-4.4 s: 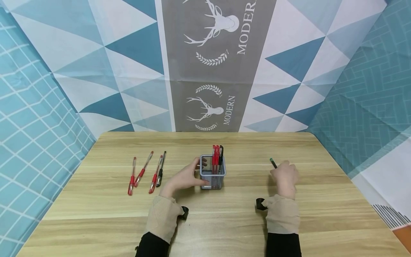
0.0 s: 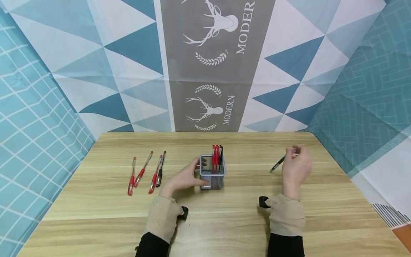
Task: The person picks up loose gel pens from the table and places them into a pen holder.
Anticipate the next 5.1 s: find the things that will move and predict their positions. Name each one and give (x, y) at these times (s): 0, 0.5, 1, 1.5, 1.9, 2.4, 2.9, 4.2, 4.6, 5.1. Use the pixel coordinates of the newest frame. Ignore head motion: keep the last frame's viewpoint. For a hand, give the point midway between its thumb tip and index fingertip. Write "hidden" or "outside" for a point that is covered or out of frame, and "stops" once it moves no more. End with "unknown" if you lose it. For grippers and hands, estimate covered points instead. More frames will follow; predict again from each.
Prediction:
dark green pen with translucent cap: (283, 159) (270, 156) (264, 150) (256, 148) (247, 150) (232, 155) (219, 160) (210, 169) stops
right hand: (291, 148) (282, 143) (279, 138) (270, 136) (260, 137) (240, 140) (222, 147) (205, 158) (206, 158) (206, 154)

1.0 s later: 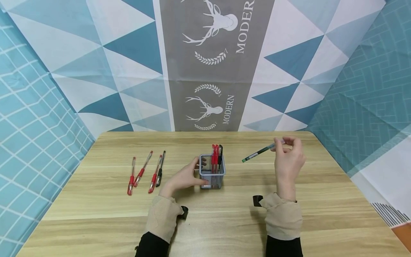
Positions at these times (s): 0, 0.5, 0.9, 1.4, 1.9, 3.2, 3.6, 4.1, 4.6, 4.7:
dark green pen with translucent cap: (263, 150) (255, 148) (247, 149) (231, 154) (219, 159) (210, 169) stops
right hand: (279, 138) (269, 135) (260, 137) (239, 140) (222, 147) (205, 158) (205, 157) (206, 154) (207, 152) (208, 150)

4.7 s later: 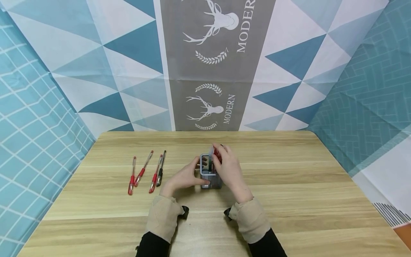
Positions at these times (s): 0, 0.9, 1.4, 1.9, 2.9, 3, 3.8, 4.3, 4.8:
right hand: (209, 150) (220, 159) (215, 170) stops

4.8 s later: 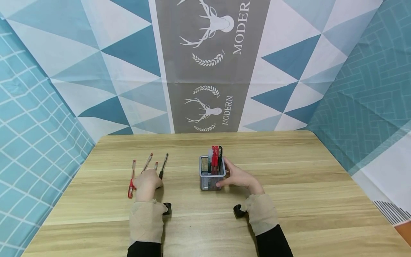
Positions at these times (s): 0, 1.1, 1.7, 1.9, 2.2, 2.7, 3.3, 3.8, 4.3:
black gel pen: (162, 171) (160, 154) (167, 150) (172, 146) (181, 145) (194, 152) (201, 160) (203, 166) (204, 166)
left hand: (152, 182) (150, 152) (159, 144) (163, 140) (169, 138) (183, 141) (195, 146) (199, 151) (201, 152)

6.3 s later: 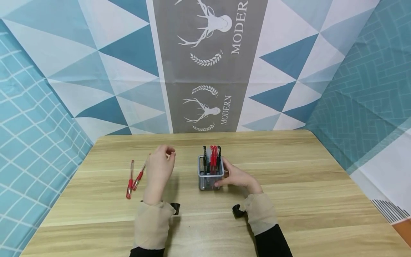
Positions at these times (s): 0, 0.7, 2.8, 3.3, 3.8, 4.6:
red gel pen: (150, 184) (150, 184) hidden (147, 173) (143, 164) (152, 157)
left hand: (169, 153) (149, 165) unknown

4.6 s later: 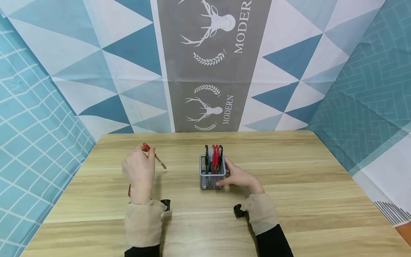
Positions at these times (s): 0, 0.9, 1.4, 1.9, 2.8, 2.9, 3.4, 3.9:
red gel pen: (155, 156) (174, 144) (188, 148) (199, 155) (203, 164) stops
left hand: (145, 150) (163, 139) (178, 142) (194, 148) (200, 154) stops

